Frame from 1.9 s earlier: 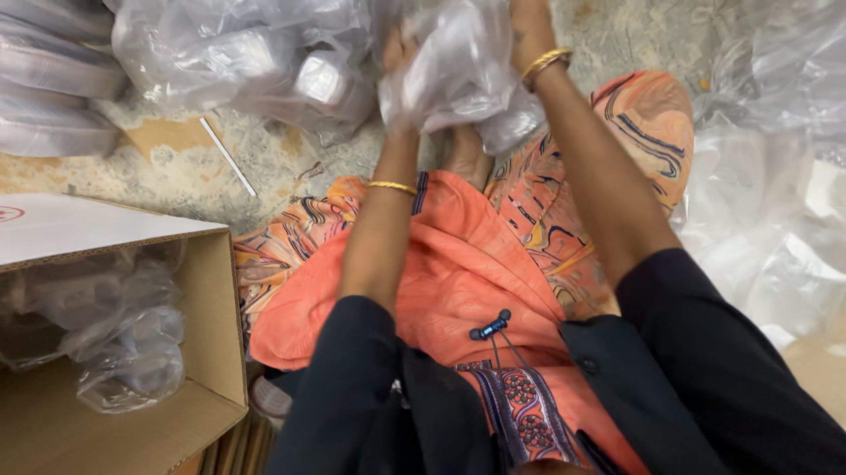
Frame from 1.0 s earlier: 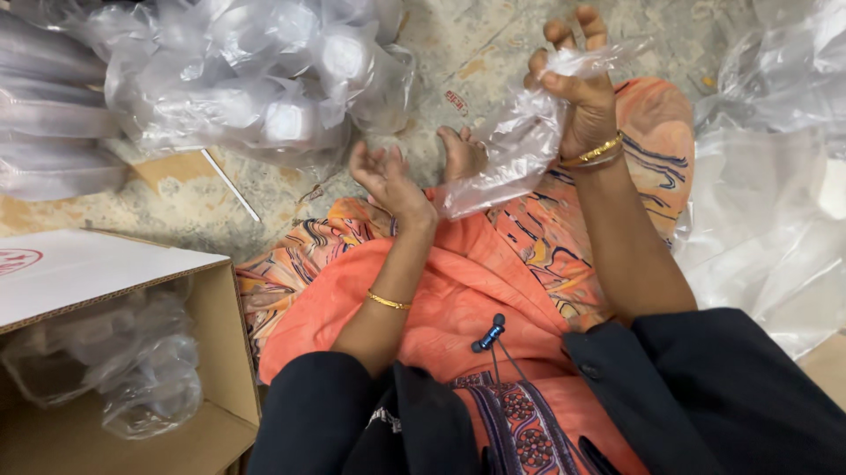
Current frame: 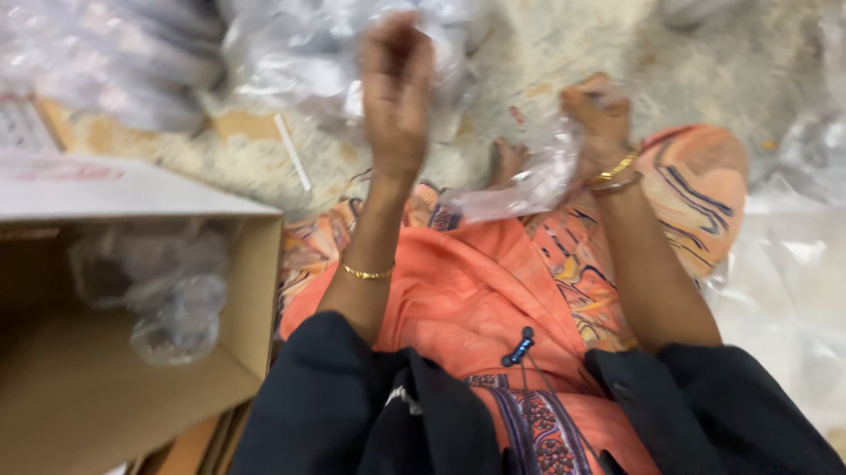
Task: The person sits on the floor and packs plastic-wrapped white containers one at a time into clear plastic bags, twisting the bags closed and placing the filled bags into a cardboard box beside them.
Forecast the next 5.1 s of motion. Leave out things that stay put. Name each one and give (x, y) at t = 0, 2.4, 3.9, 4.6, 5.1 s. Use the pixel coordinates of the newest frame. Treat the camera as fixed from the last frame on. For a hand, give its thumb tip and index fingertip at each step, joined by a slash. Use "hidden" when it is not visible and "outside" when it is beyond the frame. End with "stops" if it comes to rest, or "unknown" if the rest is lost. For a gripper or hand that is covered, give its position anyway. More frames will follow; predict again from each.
bunch of clear plastic bags: (535, 172) (468, 215) (527, 165) (559, 134) (616, 133)
bagged stack of white containers: hidden (542, 156) (542, 156) (468, 65) (475, 48)
right hand: (566, 94)/(577, 100) (467, 188)/(461, 173) (598, 117)/(617, 126) (553, 89)/(556, 56) (707, 61)/(704, 48)

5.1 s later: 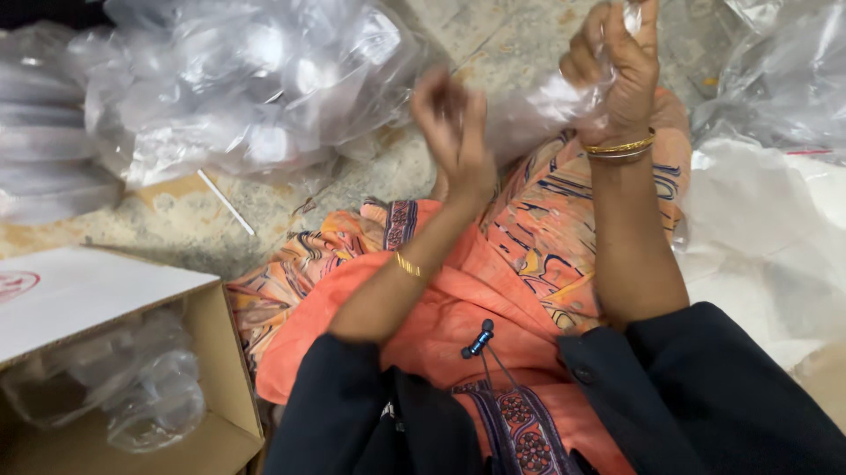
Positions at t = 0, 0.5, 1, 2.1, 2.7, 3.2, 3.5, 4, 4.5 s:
bunch of clear plastic bags: (549, 106) (577, 97) (545, 78) (494, 132) (500, 139) (498, 143) (484, 152) (476, 160) (472, 160)
stack of white containers: hidden hidden (490, 6) (468, 88) stops
right hand: (625, 10)/outside (660, 27)/(636, 20) (608, 17)/(622, 1) (522, 73)/(531, 62) (503, 88)/(532, 70) (523, 72)/(525, 74) (510, 89)/(493, 96) (491, 82)/(490, 89) (472, 105)/(476, 114)

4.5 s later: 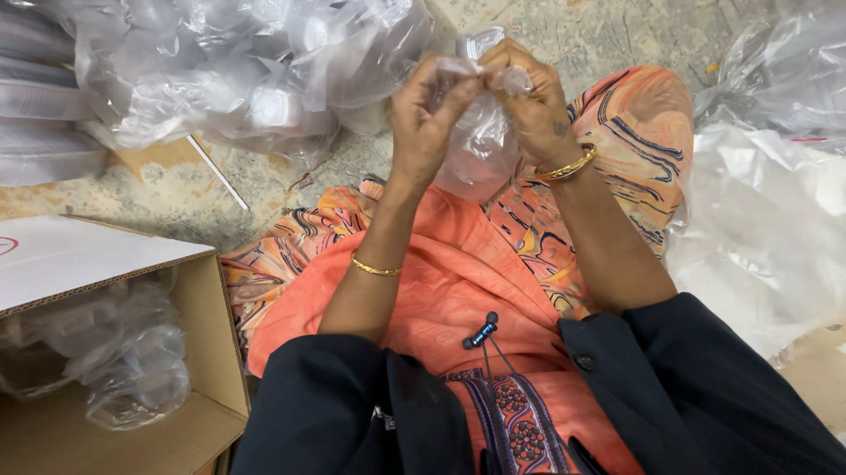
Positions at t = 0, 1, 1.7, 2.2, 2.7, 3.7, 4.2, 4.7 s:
bunch of clear plastic bags: (478, 135) (499, 86) (498, 98) (505, 95) (569, 102) (542, 89) (538, 88) (557, 53)
stack of white containers: (481, 47) (481, 47) (481, 47) (483, 59) (502, 45) outside outside (286, 235)
left hand: (464, 73)/(466, 69) (445, 29)/(444, 15) (443, 49)/(447, 40) (437, 77)/(429, 44) (512, 57)/outside outside (445, 3)/outside (393, 209)/(387, 197)

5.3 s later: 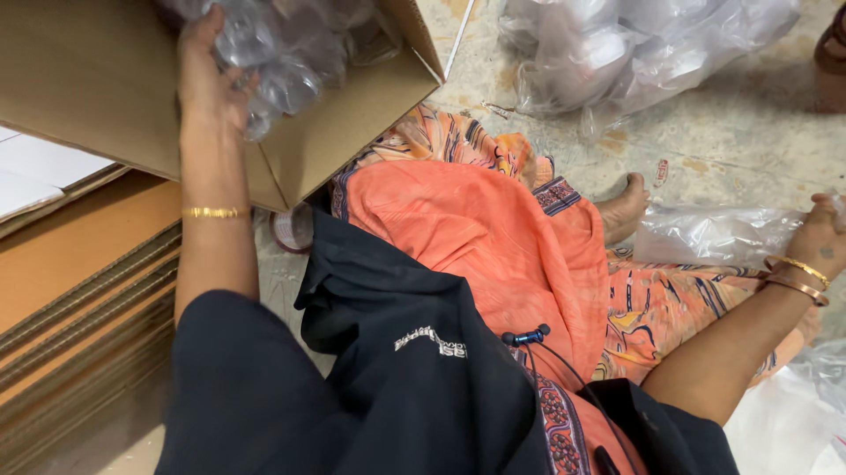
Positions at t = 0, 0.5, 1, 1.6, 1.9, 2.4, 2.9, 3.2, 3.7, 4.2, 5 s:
bunch of clear plastic bags: (716, 237) (722, 236) (717, 232) (707, 238) (711, 235) (708, 229) (699, 222) (693, 217) (683, 222) (689, 224) (696, 229)
bagged stack of white containers: (575, 59) (575, 59) (575, 59) (575, 59) (575, 59) (575, 59) (575, 59) (575, 59) (548, 83) (602, 64) (638, 81)
stack of white containers: (245, 37) (230, 53) hidden hidden hidden hidden hidden hidden hidden hidden hidden
left hand: (212, 8)/(218, 5) outside/(141, 18) outside outside (229, 12)/outside outside (269, 10)/outside (557, 89)/(556, 43) (589, 98)/(570, 48) (641, 104)/(607, 32) (666, 123)/(658, 85)
right hand: (829, 193)/(814, 188) (824, 193)/(810, 188) (805, 206)/(800, 201) (794, 196)/(779, 192) (797, 197)/(786, 194) (798, 189)/(791, 179) unknown

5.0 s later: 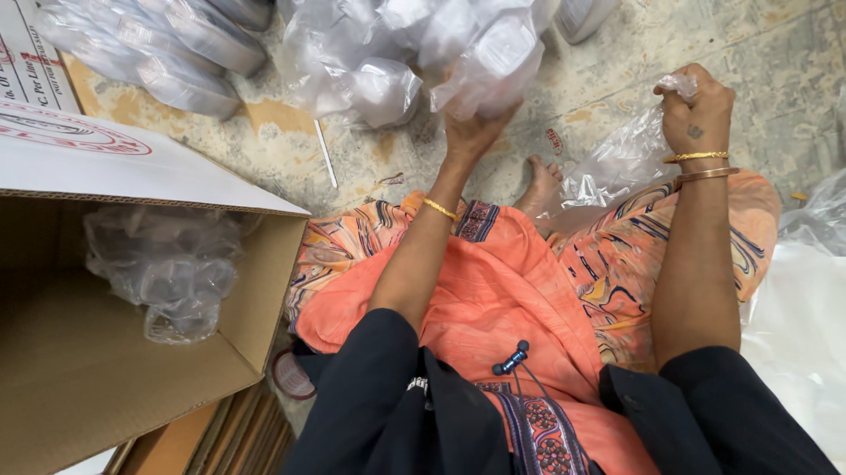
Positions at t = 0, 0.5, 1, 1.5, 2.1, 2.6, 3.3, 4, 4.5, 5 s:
bunch of clear plastic bags: (621, 156) (612, 155) (554, 192) (577, 192) (571, 186) (561, 183) (564, 170) (573, 152) (568, 160) (555, 186)
bagged stack of white containers: (489, 69) (498, 68) (543, 101) (598, 127) (585, 119) (579, 106) (599, 78) (592, 51) (597, 49) (578, 95)
bagged stack of white containers: (447, 33) (447, 33) (447, 33) (460, 57) (391, 130) (376, 69) (422, 140) (139, 317) stops
left hand: (525, 96)/(497, 72) (531, 118)/(496, 79) (480, 101)/(454, 65) (500, 72)/(457, 31) (435, 135)/(361, 108) (416, 82)/(339, 65) (438, 167)/(421, 143) (138, 354)/(167, 323) (379, 196)/(329, 171) (553, 154)/(523, 91)
right hand: (669, 77)/(659, 85) (648, 82)/(649, 80) (508, 138)/(528, 98) (567, 152)/(566, 108) (550, 143)/(550, 109) (549, 137)/(549, 112) (556, 125)/(558, 97) (555, 91)/(564, 58) (544, 118)/(550, 82) (517, 136)/(523, 99)

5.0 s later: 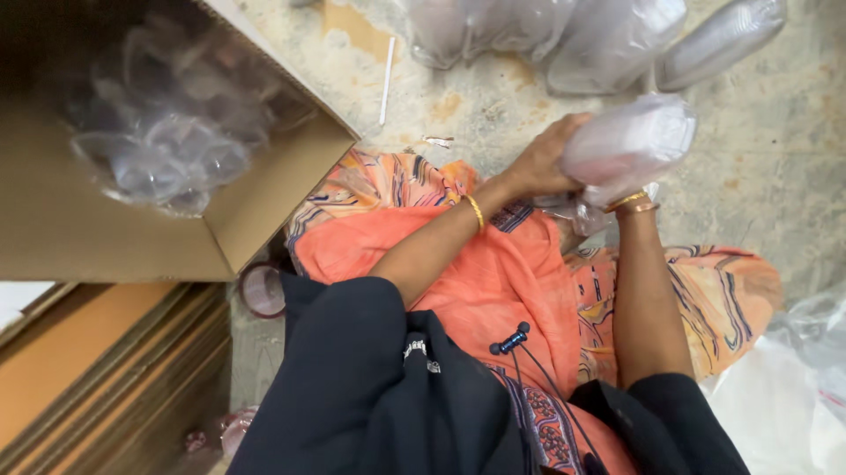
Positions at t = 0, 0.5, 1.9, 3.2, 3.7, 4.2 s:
bunch of clear plastic bags: (582, 214) (574, 224) (597, 187) (593, 181) (583, 204) (582, 199)
bagged stack of white containers: (629, 142) (611, 176) hidden hidden hidden hidden
stack of white containers: hidden hidden hidden outside (538, 138) (570, 150)
left hand: (596, 183)/(596, 114) (550, 196)/(549, 139) outside outside (538, 157)/(537, 104) (584, 131)/(574, 142)
right hand: (569, 153)/(589, 122) (570, 164)/(592, 132) (621, 156)/(624, 143) (626, 147)/(638, 142) (613, 152)/(634, 154) (624, 149)/(621, 148)

